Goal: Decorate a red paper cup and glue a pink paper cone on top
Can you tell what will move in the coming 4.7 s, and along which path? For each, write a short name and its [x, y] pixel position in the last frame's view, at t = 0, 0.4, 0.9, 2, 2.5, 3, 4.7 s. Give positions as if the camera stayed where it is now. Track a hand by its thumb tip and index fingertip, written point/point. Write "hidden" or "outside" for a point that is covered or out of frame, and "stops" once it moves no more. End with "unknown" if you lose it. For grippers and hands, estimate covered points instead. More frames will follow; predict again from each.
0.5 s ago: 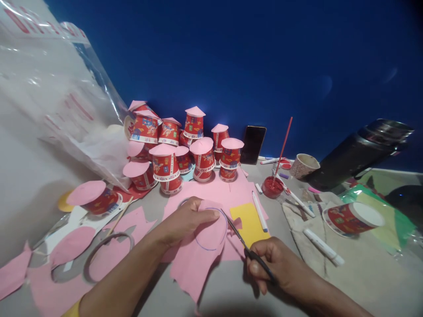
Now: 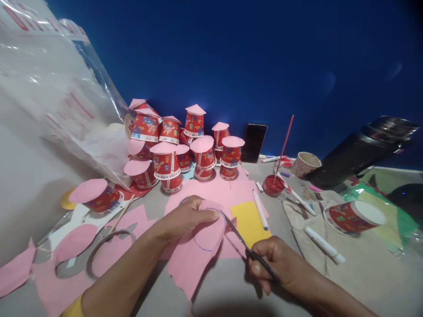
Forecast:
black scissors: [248, 250] [248, 253] [247, 256] [250, 254] [250, 256] [250, 256] [261, 229]
pink paper with a drawn circle: [202, 245] [199, 249] [197, 252] [198, 248] [197, 250] [198, 248] [227, 193]
left hand: [224, 217]/[221, 220] [221, 224]/[207, 228] [222, 231]/[202, 227] [220, 226]/[205, 227] [221, 231]/[203, 233] [222, 231]/[208, 234] [237, 192]/[239, 210]
right hand: [246, 267]/[257, 282] [247, 271]/[257, 284] [246, 276]/[257, 287] [249, 274]/[264, 287] [251, 275]/[267, 292] [250, 274]/[270, 294] [257, 241]/[262, 258]

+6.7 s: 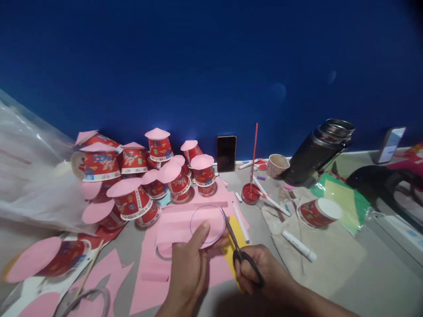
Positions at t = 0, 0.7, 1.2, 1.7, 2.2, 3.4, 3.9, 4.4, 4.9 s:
black scissors: [237, 250] [237, 252] [237, 255] [237, 256] [237, 255] [236, 256] [235, 259] stops
pink paper with a drawn circle: [199, 224] [198, 223] [196, 225] [197, 226] [199, 225] [197, 227] [193, 229] stops
left hand: [216, 223]/[215, 224] [209, 221]/[209, 225] [204, 219]/[205, 232] [205, 219]/[204, 230] [207, 220]/[206, 231] [201, 219]/[200, 231] [199, 221]/[196, 224] unknown
right hand: [234, 271]/[243, 283] [234, 274]/[247, 290] [234, 278]/[243, 290] [229, 273]/[242, 289] [232, 274]/[245, 289] [231, 276]/[245, 291] [232, 279]/[247, 295] [233, 278]/[248, 295] [235, 287]/[243, 297]

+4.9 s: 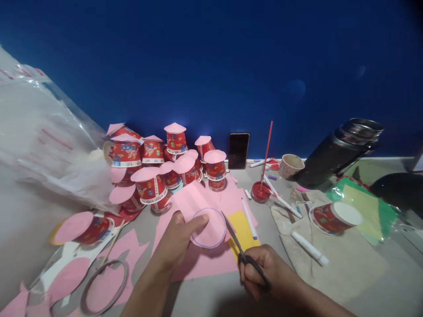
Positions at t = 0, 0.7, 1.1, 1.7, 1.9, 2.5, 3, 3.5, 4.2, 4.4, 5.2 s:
black scissors: [241, 252] [242, 255] [241, 252] [239, 255] [239, 254] [240, 254] [240, 256] [240, 256] [240, 258] stops
left hand: [209, 213]/[207, 213] [210, 215]/[209, 212] [200, 209]/[200, 209] [217, 221]/[209, 222] [217, 221]/[211, 221] [219, 223]/[212, 220] [217, 226]/[210, 223] [217, 229]/[211, 227] [215, 222]/[207, 224] [215, 223]/[205, 227] [215, 222]/[209, 211]
right hand: [241, 276]/[247, 287] [241, 278]/[250, 288] [241, 275]/[251, 287] [235, 275]/[249, 288] [234, 275]/[248, 288] [236, 274]/[248, 289] [235, 274]/[251, 291] [236, 276]/[252, 293] [238, 278]/[253, 295] [239, 281]/[250, 296] [236, 284]/[252, 296]

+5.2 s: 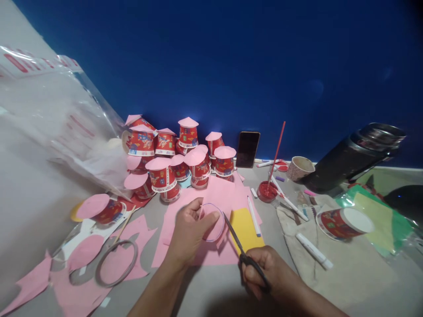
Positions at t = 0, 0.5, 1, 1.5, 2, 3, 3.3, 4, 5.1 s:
pink paper with a drawn circle: [215, 217] [214, 219] [215, 223] [214, 226] [216, 224] [213, 228] stops
left hand: [223, 213]/[216, 203] [222, 213]/[215, 205] [224, 217]/[218, 212] [221, 215]/[215, 206] [224, 214]/[219, 204] [222, 219]/[216, 204] [222, 223]/[217, 206] [215, 210]/[205, 224] [218, 212]/[199, 225]

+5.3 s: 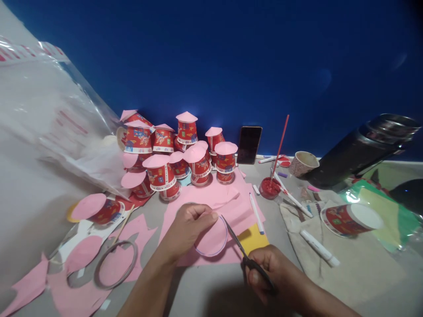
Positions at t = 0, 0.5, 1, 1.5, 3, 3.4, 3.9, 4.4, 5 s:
left hand: [220, 214]/[199, 226] [218, 208]/[210, 221] [215, 205]/[206, 223] [214, 205]/[203, 223] [219, 214]/[214, 225] [215, 208]/[211, 223] [215, 209]/[211, 222] [218, 211]/[213, 225] [219, 215]/[207, 229]
right hand: [245, 280]/[255, 287] [241, 276]/[254, 285] [243, 274]/[255, 283] [249, 278]/[256, 285] [243, 277]/[257, 287] [244, 268]/[258, 285] [245, 270]/[257, 287] [245, 275]/[258, 291] [250, 277]/[260, 297]

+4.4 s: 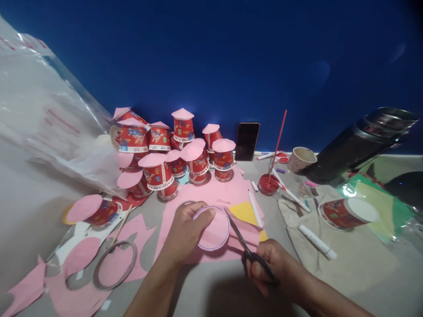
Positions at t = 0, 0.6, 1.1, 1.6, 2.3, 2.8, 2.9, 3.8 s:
black scissors: [248, 251] [248, 254] [248, 255] [248, 258] [247, 258] [246, 262] stops
pink paper with a drawn circle: [215, 229] [214, 233] [212, 236] [210, 241] [209, 242] [208, 247] [208, 248] [205, 255]
left hand: [217, 209]/[212, 223] [219, 213]/[207, 227] [218, 215]/[217, 225] [217, 219]/[211, 233] [216, 222]/[213, 230] [216, 230]/[211, 238] [215, 231]/[210, 239] [215, 238]/[210, 245]
right hand: [245, 271]/[258, 287] [250, 273]/[260, 292] [248, 275]/[258, 289] [249, 279]/[258, 291] [249, 281]/[258, 290] [249, 283]/[258, 294] [248, 285]/[259, 294] [244, 288]/[256, 296]

